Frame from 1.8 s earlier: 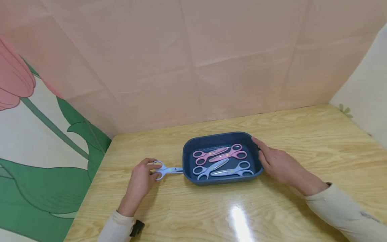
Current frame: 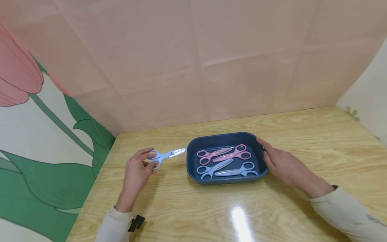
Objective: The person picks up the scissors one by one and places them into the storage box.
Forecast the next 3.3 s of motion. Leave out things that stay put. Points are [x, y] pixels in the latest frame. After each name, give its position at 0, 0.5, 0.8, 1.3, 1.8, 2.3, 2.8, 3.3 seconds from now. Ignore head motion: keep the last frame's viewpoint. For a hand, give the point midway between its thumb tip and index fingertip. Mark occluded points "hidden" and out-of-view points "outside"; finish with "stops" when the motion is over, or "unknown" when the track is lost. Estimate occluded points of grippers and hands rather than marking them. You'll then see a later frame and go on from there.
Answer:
light blue scissors: [166, 156] [171, 156] [177, 157] [186, 153] [194, 152] [200, 154] [211, 156] [218, 160]
left hand: [164, 157] [169, 157] [176, 157] [184, 153] [192, 153] [197, 155] [207, 155] [215, 159]

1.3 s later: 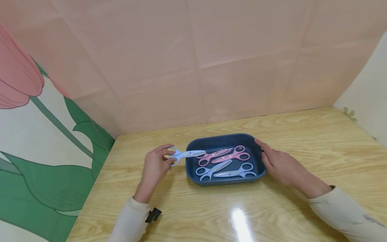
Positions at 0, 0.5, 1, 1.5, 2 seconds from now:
light blue scissors: [185, 155] [193, 153] [199, 155] [210, 157] [217, 161]
left hand: [183, 154] [191, 154] [196, 156] [206, 156] [214, 160]

